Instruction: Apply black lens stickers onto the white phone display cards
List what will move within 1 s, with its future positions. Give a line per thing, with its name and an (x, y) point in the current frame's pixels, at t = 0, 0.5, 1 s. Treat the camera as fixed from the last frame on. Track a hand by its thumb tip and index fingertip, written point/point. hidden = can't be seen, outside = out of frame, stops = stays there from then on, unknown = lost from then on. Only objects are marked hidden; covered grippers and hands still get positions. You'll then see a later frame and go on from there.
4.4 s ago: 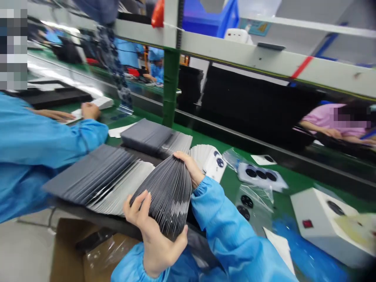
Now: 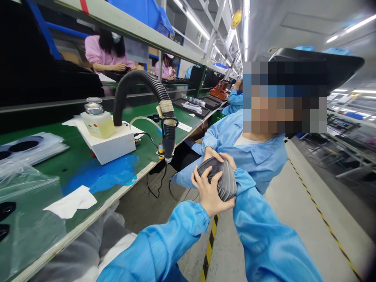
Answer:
left hand: (230, 197)/(222, 174) (223, 183)/(211, 160) outside

